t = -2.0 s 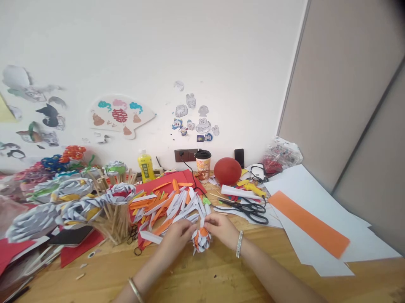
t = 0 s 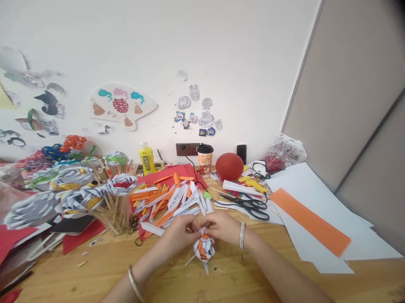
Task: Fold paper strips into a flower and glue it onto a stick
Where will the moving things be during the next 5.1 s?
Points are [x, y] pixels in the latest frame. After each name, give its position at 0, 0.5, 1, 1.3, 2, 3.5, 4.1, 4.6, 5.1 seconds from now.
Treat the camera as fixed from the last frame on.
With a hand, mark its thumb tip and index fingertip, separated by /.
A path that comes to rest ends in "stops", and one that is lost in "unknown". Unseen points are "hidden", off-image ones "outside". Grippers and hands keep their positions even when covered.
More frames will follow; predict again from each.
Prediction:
white and orange paper flower: [204, 247] [201, 230] [200, 225] [198, 221] [197, 226] [198, 238] [201, 239] [201, 240] [198, 239]
left hand: [203, 231]/[198, 234] [200, 216]/[208, 225] [199, 216]/[205, 223] [198, 214]/[206, 212] [194, 220]/[199, 216] [200, 222]/[199, 228] [201, 225]/[200, 233] [202, 227]/[201, 232] [197, 232]/[201, 237]
right hand: [205, 233]/[201, 233] [206, 216]/[200, 217] [209, 216]/[199, 215] [209, 219]/[198, 208] [223, 210]/[220, 212] [202, 224]/[197, 229] [201, 224]/[199, 228] [201, 226]/[199, 228] [201, 225]/[203, 233]

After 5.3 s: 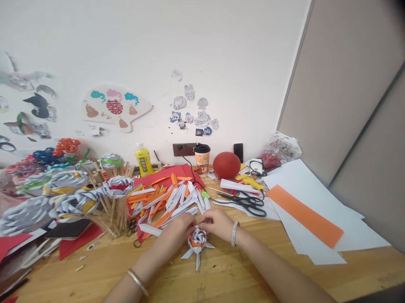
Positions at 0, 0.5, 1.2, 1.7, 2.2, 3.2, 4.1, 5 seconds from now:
white and orange paper flower: [197, 239] [198, 231] [198, 227] [201, 226] [200, 234] [202, 248] [201, 247] [196, 231]
left hand: [196, 226]/[196, 232] [193, 220]/[195, 226] [191, 222]/[197, 220] [195, 214]/[200, 215] [201, 218]/[201, 218] [203, 232]/[198, 233] [199, 232]/[195, 237] unknown
right hand: [200, 226]/[200, 229] [206, 211]/[203, 214] [202, 214]/[197, 216] [203, 214]/[200, 216] [199, 219]/[200, 217] [199, 233]/[200, 230] [201, 233]/[202, 232] [203, 218]/[200, 220]

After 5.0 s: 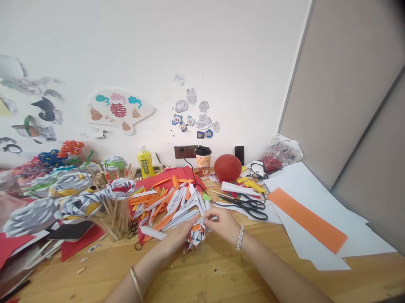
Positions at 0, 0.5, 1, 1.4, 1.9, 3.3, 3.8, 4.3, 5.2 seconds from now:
white and orange paper flower: [197, 234] [194, 228] [195, 230] [195, 225] [196, 226] [198, 232] [199, 233] [200, 238] [198, 238]
right hand: [204, 221]/[201, 223] [205, 222]/[195, 216] [207, 226]/[191, 215] [213, 212]/[203, 204] [224, 211]/[221, 213] [212, 215]/[209, 218] [208, 220]/[204, 221] [202, 222]/[200, 226] [199, 223]/[200, 226]

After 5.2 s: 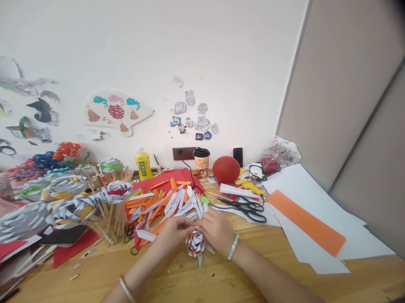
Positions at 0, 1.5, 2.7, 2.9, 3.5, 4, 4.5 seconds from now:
white and orange paper flower: [196, 242] [195, 244] [194, 236] [194, 235] [198, 232] [196, 242] [198, 251]
left hand: [197, 227]/[195, 232] [195, 228]/[200, 234] [190, 222]/[192, 227] [189, 220]/[191, 224] [193, 220]/[197, 224] [197, 223]/[198, 227] [196, 233]/[192, 237]
right hand: [197, 226]/[198, 229] [200, 226]/[198, 229] [206, 219]/[202, 221] [200, 221]/[197, 230] [201, 219]/[201, 226] [197, 229]/[199, 227] [195, 237]/[199, 234]

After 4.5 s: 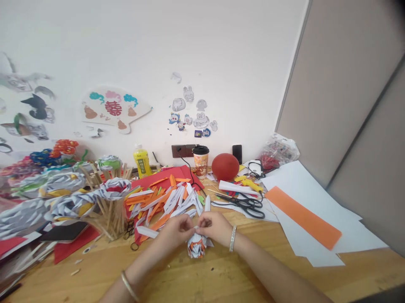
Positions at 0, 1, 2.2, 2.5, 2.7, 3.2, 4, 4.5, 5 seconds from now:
white and orange paper flower: [197, 246] [200, 234] [201, 237] [199, 237] [199, 238] [198, 237] [197, 240] stops
left hand: [195, 229]/[191, 232] [205, 239]/[207, 222] [197, 225]/[194, 230] [194, 225]/[194, 225] [198, 225]/[201, 226] [195, 224]/[199, 219] [193, 226]/[196, 230] [192, 229]/[199, 229] [193, 225]/[193, 231]
right hand: [195, 232]/[198, 229] [205, 227]/[198, 229] [202, 221]/[200, 223] [204, 219]/[200, 222] [199, 223]/[199, 224] [201, 218]/[198, 221] [199, 223]/[199, 228] [198, 225]/[198, 228] [205, 218]/[206, 221]

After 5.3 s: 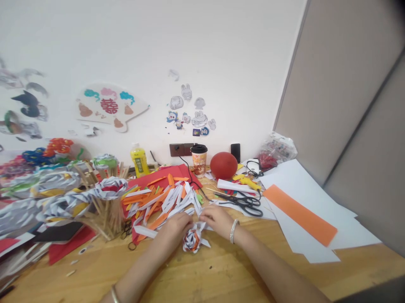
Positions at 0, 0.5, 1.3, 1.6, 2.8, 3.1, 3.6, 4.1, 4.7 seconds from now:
white and orange paper flower: [192, 240] [188, 230] [191, 227] [192, 223] [193, 238] [196, 231] [196, 227] [193, 223] [195, 234]
folded white paper strip: [209, 227] [209, 236] [193, 250] stops
left hand: [191, 223]/[192, 229] [187, 216]/[188, 219] [188, 219]/[191, 218] [188, 217]/[192, 215] [193, 217]/[195, 219] [191, 222]/[190, 226] [187, 214]/[190, 225] [189, 215]/[191, 218] [193, 222]/[196, 228]
right hand: [201, 218]/[200, 223] [194, 231]/[191, 221] [196, 223]/[191, 225] [198, 219]/[192, 220] [195, 228]/[195, 234] [201, 222]/[198, 225] [204, 220]/[196, 222] [199, 221]/[194, 218] [196, 221]/[195, 222]

